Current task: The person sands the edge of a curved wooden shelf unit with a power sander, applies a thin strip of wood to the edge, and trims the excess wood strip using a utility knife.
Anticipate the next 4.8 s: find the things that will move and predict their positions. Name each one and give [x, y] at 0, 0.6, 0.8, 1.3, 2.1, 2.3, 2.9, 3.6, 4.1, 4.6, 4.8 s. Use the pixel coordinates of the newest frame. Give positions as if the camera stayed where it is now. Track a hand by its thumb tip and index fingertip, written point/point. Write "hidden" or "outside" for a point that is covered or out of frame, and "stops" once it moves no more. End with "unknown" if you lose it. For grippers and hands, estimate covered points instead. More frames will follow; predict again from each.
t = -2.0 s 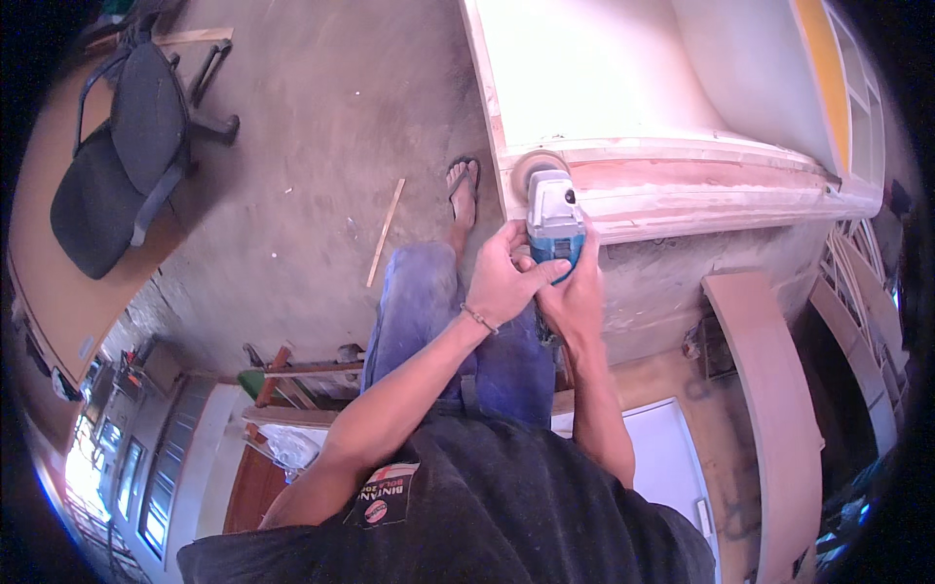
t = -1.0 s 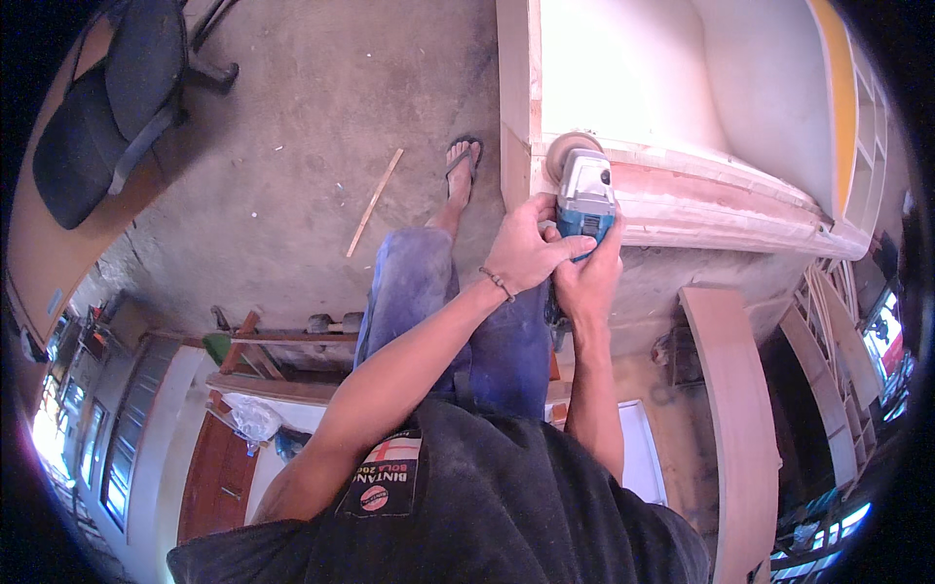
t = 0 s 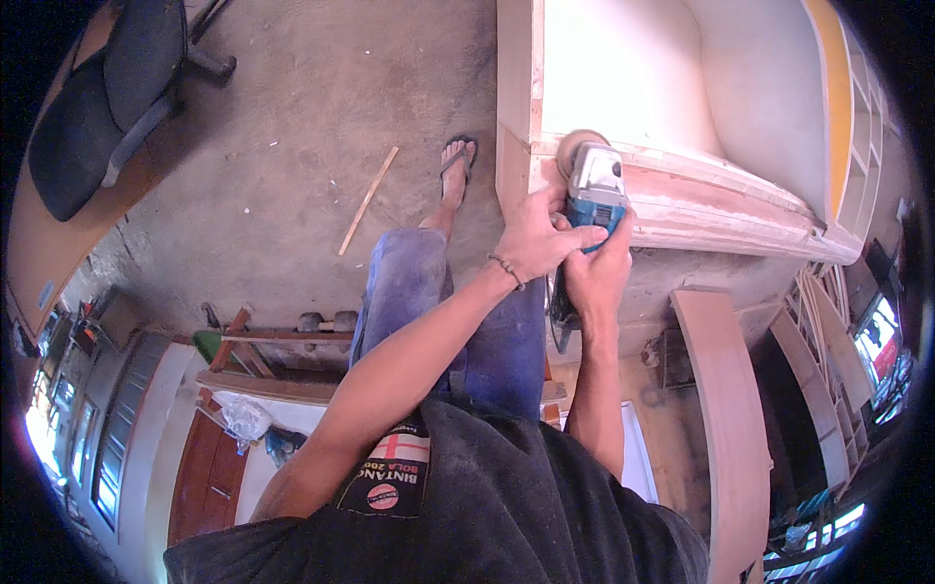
blue angle grinder with sanding disc: [596, 201] [603, 210] [605, 214] [605, 217] [569, 208] [584, 208] [638, 266] [635, 278] [635, 288] [621, 323] [630, 333]
left hand: [599, 236]/[583, 204] [604, 243]/[588, 211] [602, 249]/[587, 214] [597, 250]/[583, 213] [569, 246]/[552, 207] [582, 242]/[566, 206] [520, 146]/[518, 133] [521, 144]/[523, 140] [521, 141]/[521, 135] [501, 83]/[492, 81] [480, 26]/[472, 24]
right hand: [566, 228]/[621, 197] [569, 233]/[625, 202] [572, 236]/[630, 206] [567, 237]/[625, 205] [541, 236]/[598, 198] [549, 234]/[607, 197] [606, 265]/[650, 259] [604, 278]/[641, 274] [612, 287]/[632, 275] [611, 334]/[585, 297] [588, 327]/[572, 297]

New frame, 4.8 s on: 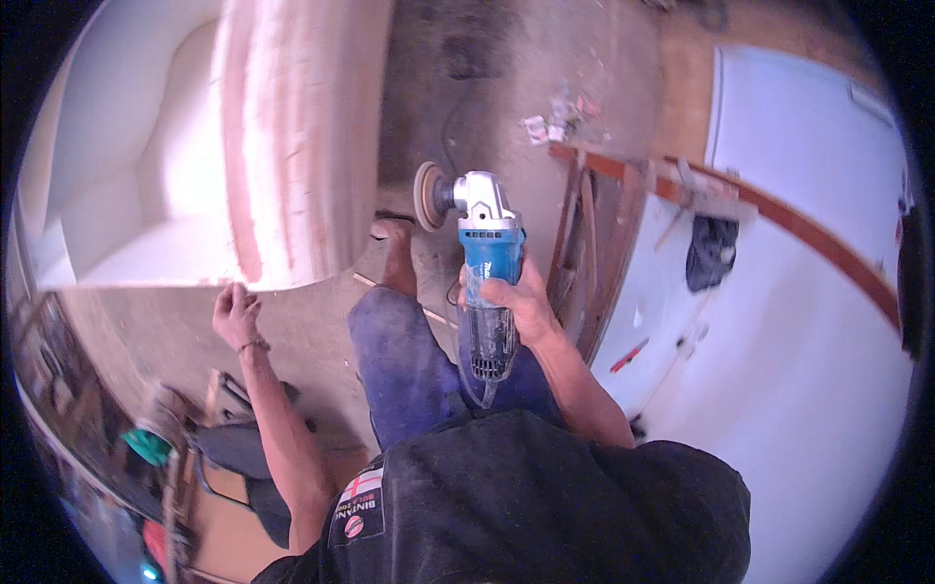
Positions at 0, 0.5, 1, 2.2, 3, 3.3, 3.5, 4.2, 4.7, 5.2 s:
blue angle grinder with sanding disc: [489, 255] [536, 308] [615, 310] [617, 305] [611, 306] [608, 316] stops
small white glue bottle: hidden [588, 294] [588, 294] [588, 294] [588, 294] [588, 294] [544, 289] [309, 267] [177, 281] [177, 278]
left hand: [238, 282]/[239, 281] [218, 244]/[199, 245] [225, 235]/[180, 230] [220, 237]/[180, 232] [219, 237]/[178, 229] [215, 241]/[177, 235] [222, 249]/[188, 239] [206, 252]/[211, 251] [213, 247]/[218, 253] [217, 247]/[222, 254]
right hand: [494, 276]/[477, 252] [548, 317]/[521, 292] [626, 318]/[604, 292] [615, 305]/[606, 308] [605, 309]/[605, 309] [597, 309]/[617, 309] [573, 309]/[586, 295] [361, 267]/[365, 248] [232, 262]/[234, 248] [230, 258]/[236, 245]

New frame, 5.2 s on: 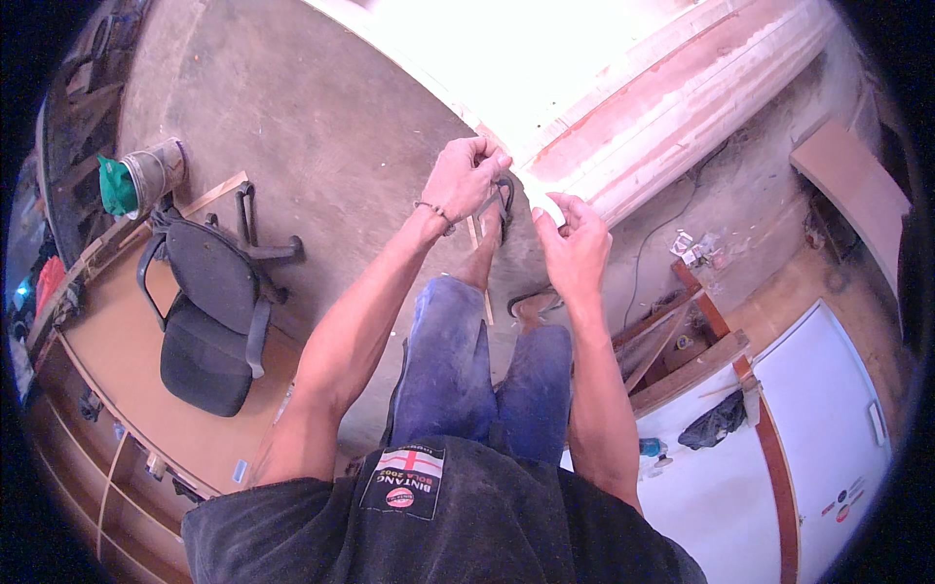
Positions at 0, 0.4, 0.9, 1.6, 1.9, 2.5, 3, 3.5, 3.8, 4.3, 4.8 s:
small white glue bottle: [544, 206] [549, 212] [563, 247] [612, 335] [644, 379] [698, 352] [801, 323] [792, 348] [785, 364] [752, 398] [699, 443]
left hand: [506, 159]/[496, 169] [490, 153]/[488, 160] [503, 154]/[501, 150] [506, 148]/[499, 140] [606, 161]/[578, 87] [636, 180]/[585, 140] [771, 77]/[745, 27] unknown
right hand: [541, 210]/[549, 197] [542, 217]/[548, 202] [559, 253]/[563, 237] [609, 343]/[613, 330] [635, 380]/[644, 371] [690, 354]/[692, 351] [794, 324]/[793, 320] [784, 356]/[780, 356] [783, 366]/[777, 362] [741, 376]/[726, 381] [685, 420]/[672, 422]

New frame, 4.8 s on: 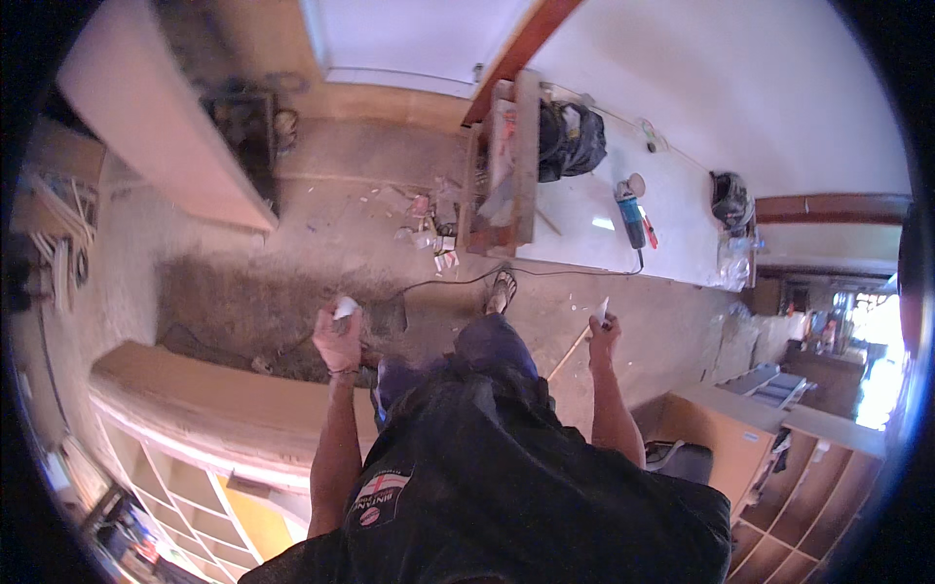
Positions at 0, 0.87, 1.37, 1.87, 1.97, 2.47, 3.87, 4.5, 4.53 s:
small white glue bottle: [602, 314] [601, 200] [609, 199] [609, 199] [609, 199] hidden hidden hidden hidden
small white glue bottle: [345, 308] [577, 191] [585, 191] [606, 190] [612, 189] hidden hidden hidden hidden
red utility knife: [649, 229] [649, 229] [649, 229] [676, 236] [665, 269] hidden [187, 272] hidden hidden
left hand: [352, 311]/[338, 301] [559, 211]/[557, 196] [565, 217]/[561, 194] [548, 226]/[536, 220] [534, 249]/[528, 255] unknown
right hand: [588, 315]/[595, 312] [582, 211]/[587, 209] [630, 235]/[638, 231] [673, 243]/[678, 225] [645, 252]/[650, 238] [536, 364]/[526, 356] [191, 274]/[197, 270] [230, 288]/[239, 283] [232, 288]/[241, 282]

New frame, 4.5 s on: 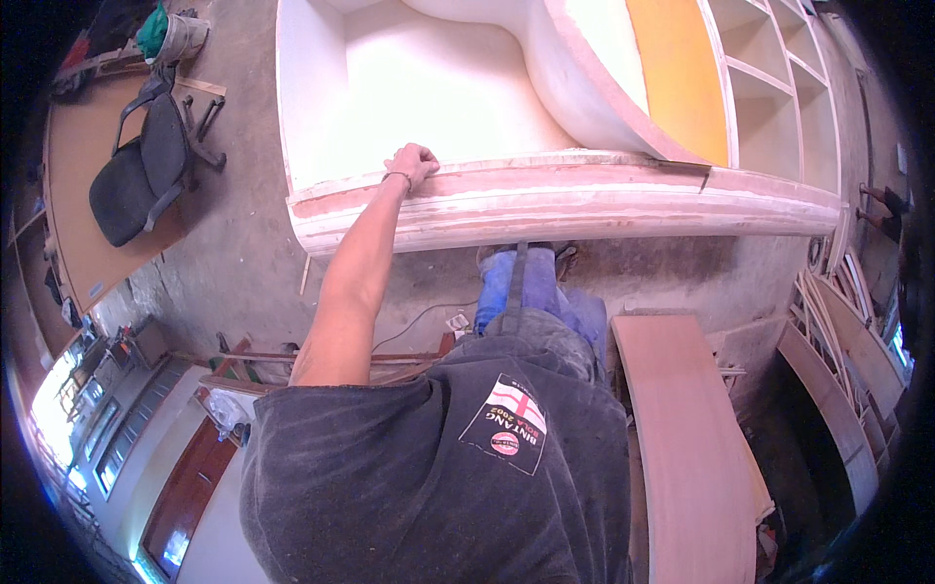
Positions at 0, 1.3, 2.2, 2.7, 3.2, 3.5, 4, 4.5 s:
red utility knife: hidden [604, 439] hidden hidden [625, 421] [636, 414] [635, 407] [633, 400]
left hand: [437, 166]/[436, 166] [575, 161]/[568, 158] [617, 164]/[614, 151] [468, 160]/[454, 162] [413, 170]/[403, 171] [411, 173]/[403, 175] [434, 193]/[401, 168] [547, 215]/[521, 172]
right hand: [627, 419]/[618, 423] [598, 436]/[589, 439] [569, 436]/[559, 437] [580, 436]/[570, 436] [616, 424]/[605, 425] [632, 411]/[628, 410] [631, 404]/[624, 404] [628, 406]/[621, 406]

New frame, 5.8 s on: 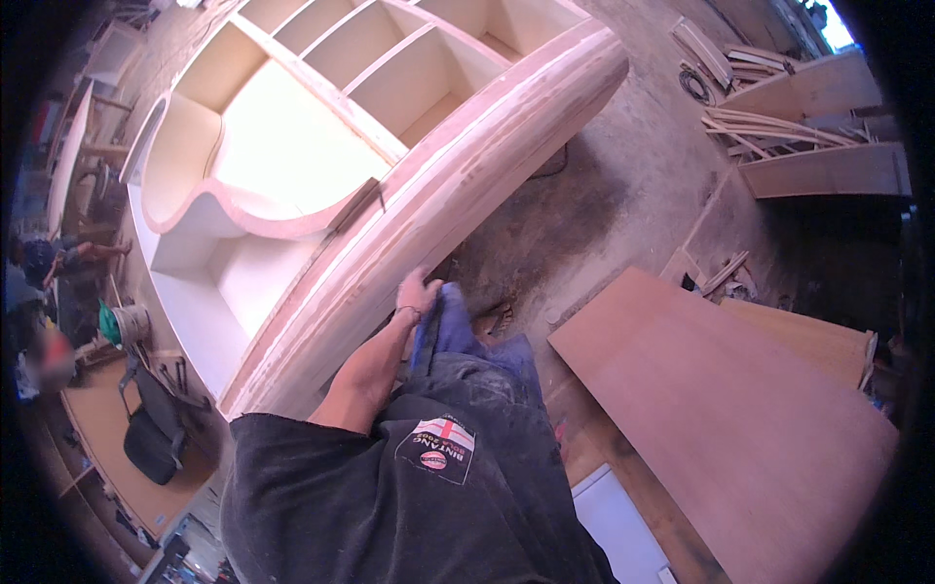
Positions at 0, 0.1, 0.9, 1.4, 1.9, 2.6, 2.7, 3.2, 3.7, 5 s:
red utility knife: [575, 414] [579, 414] [661, 332] [698, 258] [736, 213] [740, 189] [752, 209] [724, 232] [760, 173] [820, 169]
left hand: [439, 281]/[426, 268] [414, 261]/[390, 250] [406, 175]/[400, 184] [518, 84]/[515, 81] [525, 90]/[512, 84] [593, 75]/[571, 52] [606, 91]/[586, 66] [570, 160]/[556, 157] [662, 84]/[646, 86] [704, 86]/[693, 87]
right hand: [564, 419]/[558, 424] [577, 410]/[569, 415] [655, 318]/[648, 329] [694, 256]/[686, 266] [733, 207]/[726, 212] [740, 183]/[739, 197] [751, 209]/[750, 216] [721, 234]/[720, 242] [759, 172]/[758, 180] [819, 160]/[816, 163]

